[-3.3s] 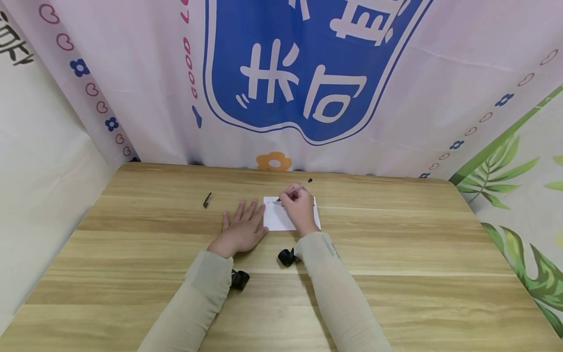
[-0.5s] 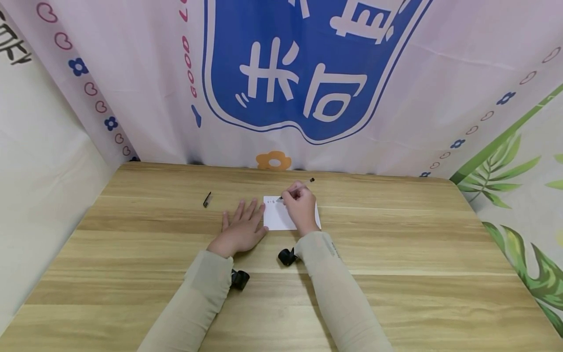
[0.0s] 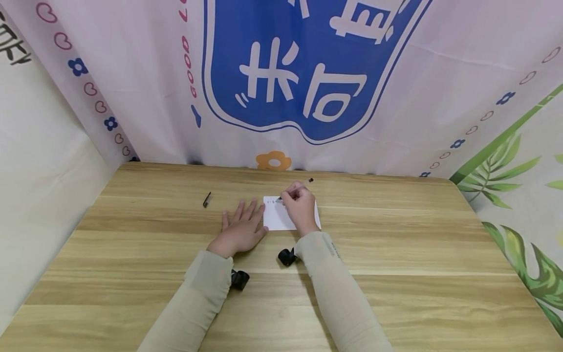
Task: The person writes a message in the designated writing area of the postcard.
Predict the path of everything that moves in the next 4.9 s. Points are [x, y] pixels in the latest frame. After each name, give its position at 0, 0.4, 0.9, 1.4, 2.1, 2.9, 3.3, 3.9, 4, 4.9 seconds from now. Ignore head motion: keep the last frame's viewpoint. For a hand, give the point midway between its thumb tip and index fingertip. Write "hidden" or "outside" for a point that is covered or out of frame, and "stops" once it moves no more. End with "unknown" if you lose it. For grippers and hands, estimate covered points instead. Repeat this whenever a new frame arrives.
clear pen with black grip: [295, 190] [295, 190] [296, 189] [295, 190] [296, 189] [296, 189] [297, 190] [305, 187] [308, 187] [325, 196]
right hand: [277, 194] [278, 194] [278, 194] [277, 194] [278, 194] [277, 194] [277, 194] [285, 188] [287, 188] [306, 195]

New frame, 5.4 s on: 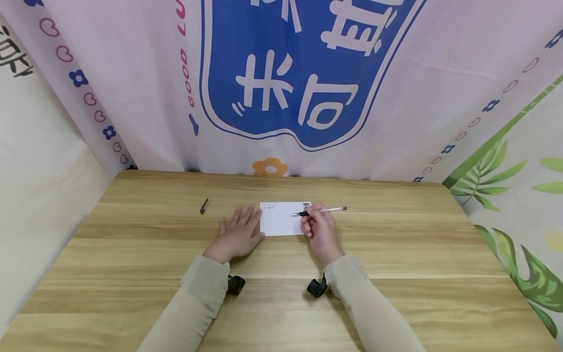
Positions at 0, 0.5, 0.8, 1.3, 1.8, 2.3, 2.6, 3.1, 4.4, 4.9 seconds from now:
clear pen cap with black clip: [204, 206] [204, 206] [204, 206] [204, 205] [204, 206] [204, 206] [207, 207] [211, 207] [226, 211] [241, 213]
left hand: [255, 221] [248, 211] [233, 203] [199, 204] [196, 210] [196, 211] [196, 210] [197, 211] [215, 214] [229, 214]

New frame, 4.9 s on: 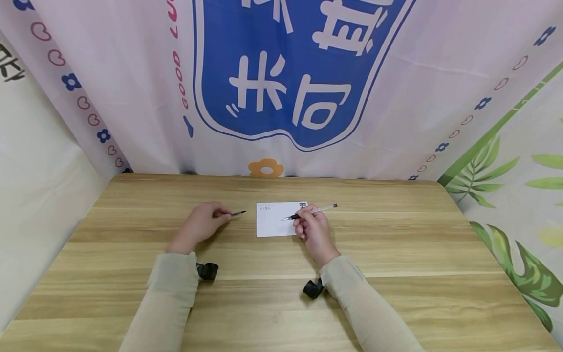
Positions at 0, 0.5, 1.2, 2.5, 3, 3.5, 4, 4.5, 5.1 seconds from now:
clear pen with black grip: [311, 212] [311, 212] [310, 213] [302, 214] [302, 214] [301, 215] [301, 216] [298, 215] [289, 219]
clear pen cap with black clip: [237, 214] [253, 218] [268, 225] [276, 221] [275, 219] [274, 219] [273, 221] [271, 216] [264, 208]
left hand: [225, 215] [240, 220] [255, 226] [263, 223] [263, 221] [262, 221] [262, 222] [260, 218] [251, 204]
right hand: [291, 212] [291, 212] [289, 213] [284, 214] [284, 214] [283, 215] [282, 217] [281, 215] [272, 217]

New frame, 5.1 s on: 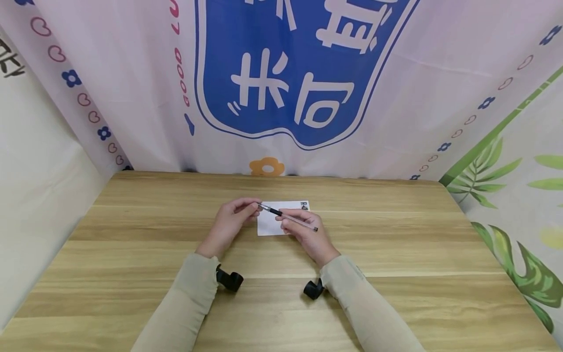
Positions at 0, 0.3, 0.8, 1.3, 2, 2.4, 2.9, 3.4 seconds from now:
clear pen with black grip: [290, 218] [285, 224] [280, 228] [280, 229] [286, 223] [292, 218] [308, 208] hidden
clear pen cap with black clip: [265, 207] [263, 206] [263, 206] [266, 204] [274, 197] [281, 193] [300, 184] hidden
right hand: [274, 216] [272, 217] [270, 221] [270, 223] [276, 216] [282, 213] [298, 203] unknown

